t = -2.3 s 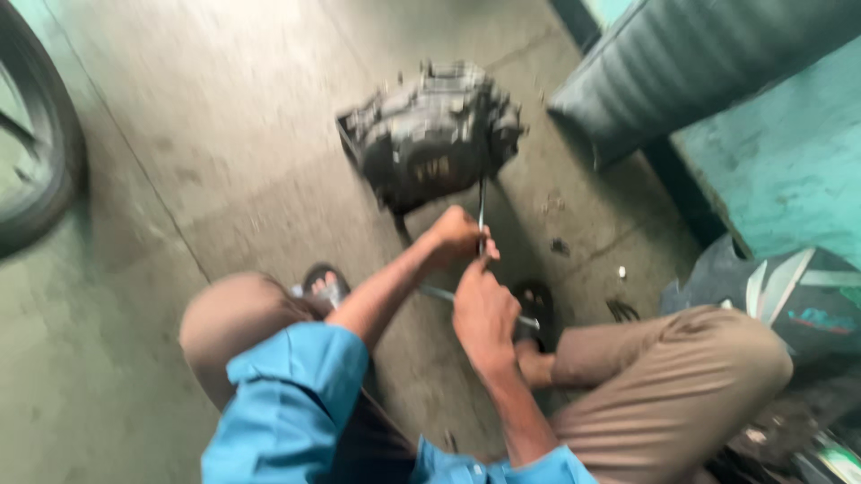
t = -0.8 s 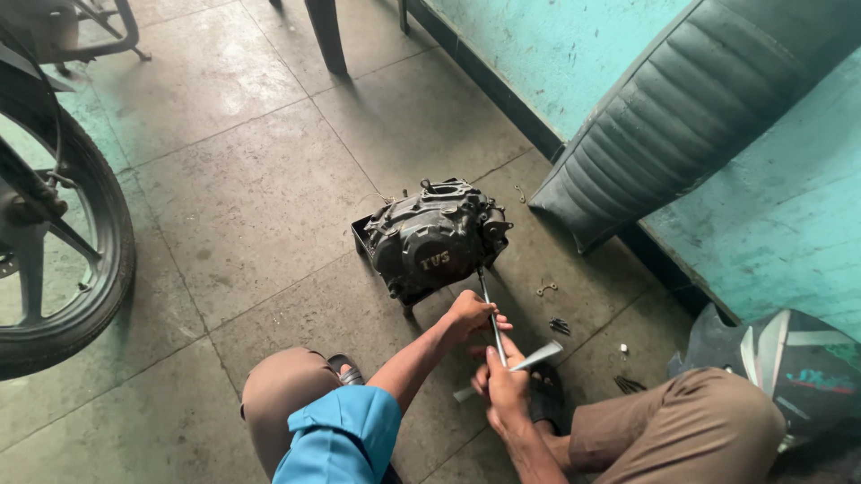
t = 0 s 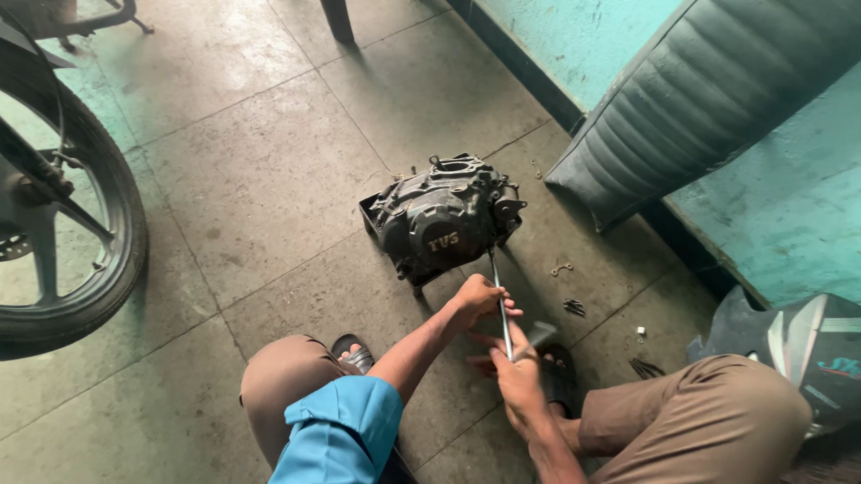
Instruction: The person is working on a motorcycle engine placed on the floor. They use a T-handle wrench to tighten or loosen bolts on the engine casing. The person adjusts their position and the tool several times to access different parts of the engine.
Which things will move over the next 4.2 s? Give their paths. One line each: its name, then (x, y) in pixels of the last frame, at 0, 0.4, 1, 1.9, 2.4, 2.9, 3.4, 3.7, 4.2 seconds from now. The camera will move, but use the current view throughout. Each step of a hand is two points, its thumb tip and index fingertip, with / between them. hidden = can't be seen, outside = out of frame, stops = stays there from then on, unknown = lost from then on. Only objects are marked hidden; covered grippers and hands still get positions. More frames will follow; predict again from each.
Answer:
right hand: (485, 348)/(511, 322) (517, 370)/(584, 347) (505, 341)/(510, 327) (527, 352)/(522, 316) (527, 375)/(500, 326) (487, 373)/(490, 348) (520, 370)/(528, 354) (501, 392)/(502, 335) (492, 370)/(546, 342)

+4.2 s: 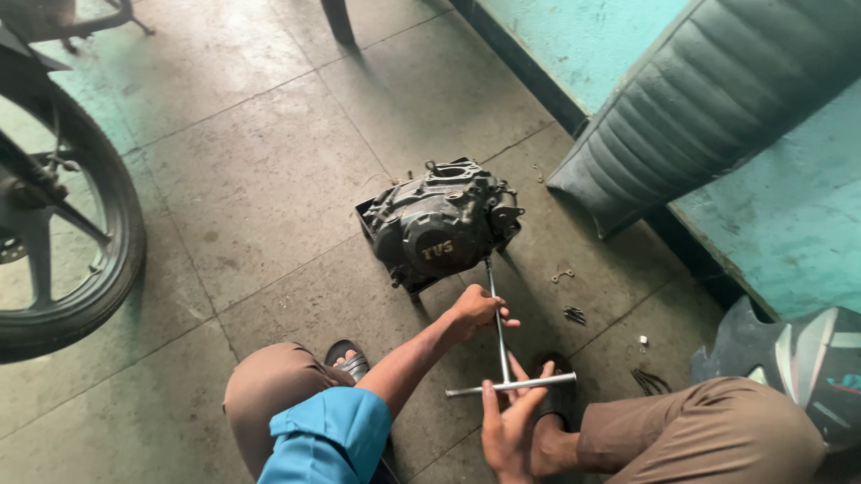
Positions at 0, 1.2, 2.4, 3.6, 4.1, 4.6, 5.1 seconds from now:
steel T-handle socket wrench: (498, 327) (511, 320) (508, 309) (512, 317) (505, 322) (505, 318) (499, 319)
left hand: (502, 299)/(505, 309) (520, 321)/(518, 326) (505, 296)/(512, 296) (518, 300)/(521, 308) (512, 306)/(513, 312) (510, 304)/(509, 309) (507, 306)/(506, 315)
right hand: (486, 385)/(543, 357) (511, 338)/(512, 303) (506, 361)/(529, 326) (492, 344)/(498, 317) (493, 365)/(494, 357) (485, 398)/(482, 385) (542, 381)/(541, 345)

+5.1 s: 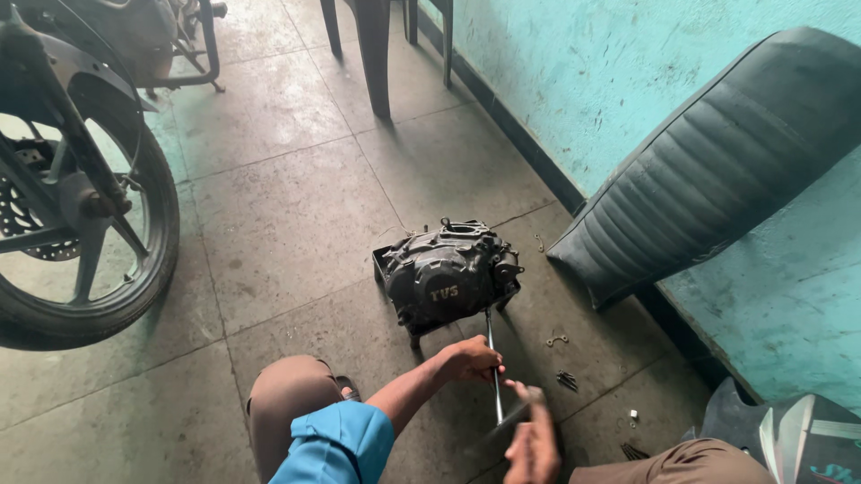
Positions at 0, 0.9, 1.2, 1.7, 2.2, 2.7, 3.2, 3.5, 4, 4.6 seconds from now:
left hand: (502, 360)/(501, 369) (496, 361)/(496, 367) (492, 359)/(496, 366) (499, 366)/(490, 371) (493, 360)/(499, 366) (485, 357)/(491, 362) (487, 348)/(490, 350) (490, 351)/(490, 356) (492, 351)/(496, 358) (495, 350)/(497, 360)
right hand: (531, 429)/(531, 395) (470, 443)/(448, 439) (514, 426)/(488, 418) (495, 418)/(499, 375) (474, 424)/(502, 384) (474, 435)/(475, 395) (463, 455)/(450, 467) (464, 398)/(460, 392) (510, 443)/(570, 426) (501, 429)/(549, 405)

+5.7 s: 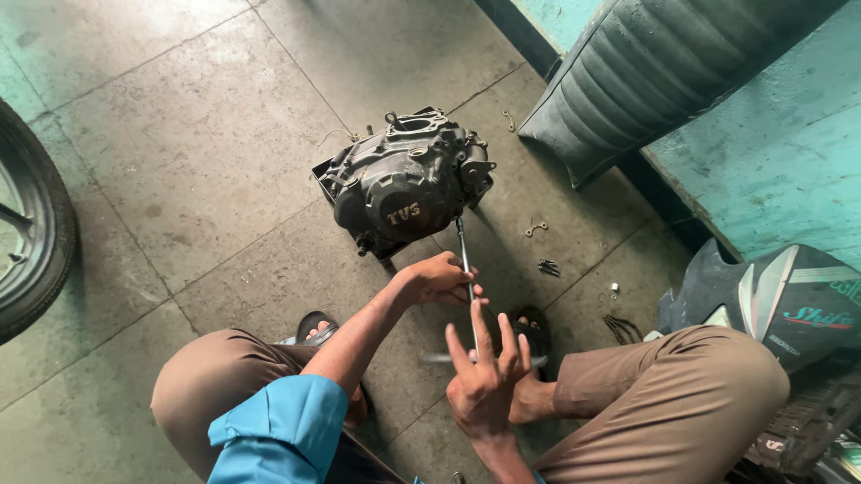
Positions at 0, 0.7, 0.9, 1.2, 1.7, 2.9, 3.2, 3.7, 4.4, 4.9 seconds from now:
steel T-handle socket wrench: (470, 288) (466, 286) (458, 288) (449, 297) (443, 283) (446, 271) (445, 264) stops
left hand: (472, 272)/(476, 276) (471, 263)/(474, 274) (469, 264)/(469, 276) (459, 271)/(458, 286) (452, 266)/(460, 268) (453, 247)/(456, 239) (453, 247)/(456, 235) stops
right hand: (466, 360)/(459, 326) (519, 359)/(518, 323) (423, 383)/(416, 353) (451, 384)/(451, 362) (545, 322)/(531, 329) (468, 212)/(473, 226) (460, 224)/(471, 225) (458, 222)/(463, 233) (462, 231)/(470, 230) (466, 220)/(468, 227)

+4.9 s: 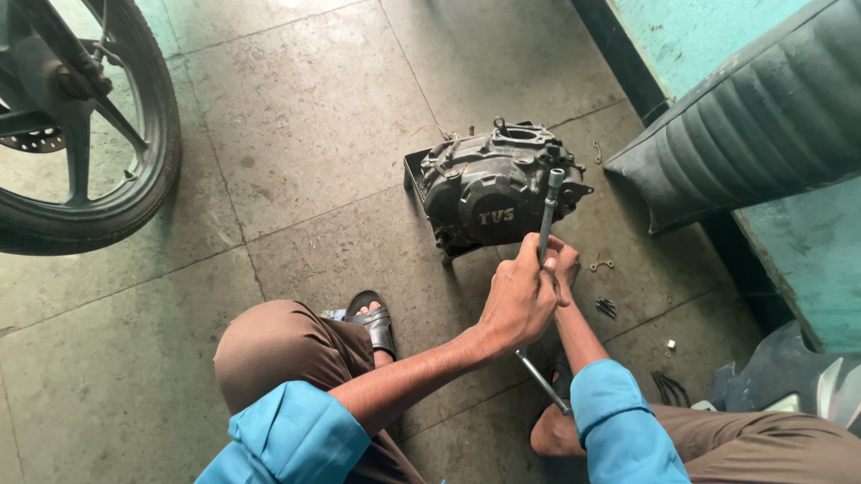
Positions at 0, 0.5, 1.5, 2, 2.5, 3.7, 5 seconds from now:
steel T-handle socket wrench: (541, 276) (535, 277) (551, 262) (567, 276) (560, 264) (484, 253) (465, 275)
left hand: (548, 262)/(554, 248) (544, 258)/(551, 243) (560, 255)/(568, 243) (575, 274)/(579, 265) (567, 264)/(573, 254) (495, 222)/(497, 226) (452, 170)/(429, 180)
right hand: (540, 237)/(539, 245) (535, 240)/(542, 251) (633, 271)/(639, 270) (601, 281)/(600, 273) (593, 291)/(593, 267) (479, 299)/(471, 273) (470, 323)/(470, 297)

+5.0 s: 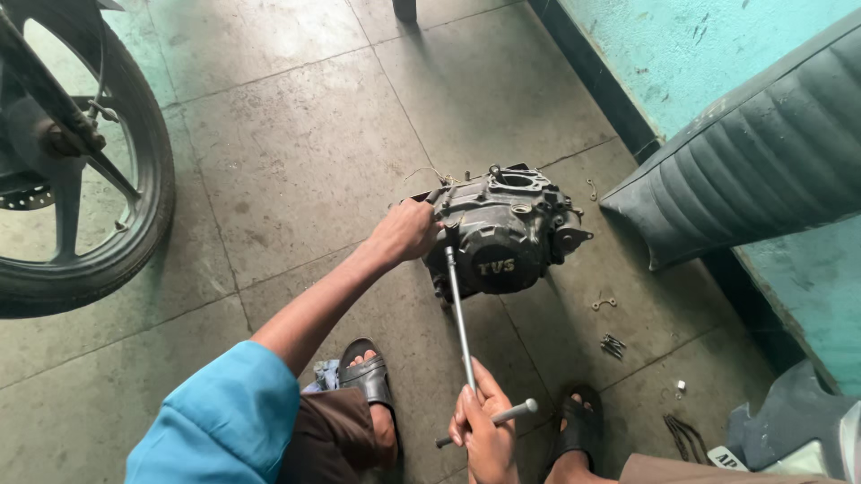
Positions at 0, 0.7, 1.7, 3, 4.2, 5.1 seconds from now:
steel T-handle socket wrench: (460, 329) (413, 276) (408, 274) (437, 269) (423, 259) (405, 258)
left hand: (444, 222)/(422, 232) (422, 241)/(426, 232) (423, 245)/(429, 236) (364, 280)/(384, 264) (375, 266)/(411, 267) (362, 263)/(379, 271)
right hand: (466, 382)/(466, 351) (385, 308)/(392, 286) (379, 306)/(390, 281) (385, 318)/(417, 273) (436, 234)/(423, 248) (427, 231)/(421, 248)

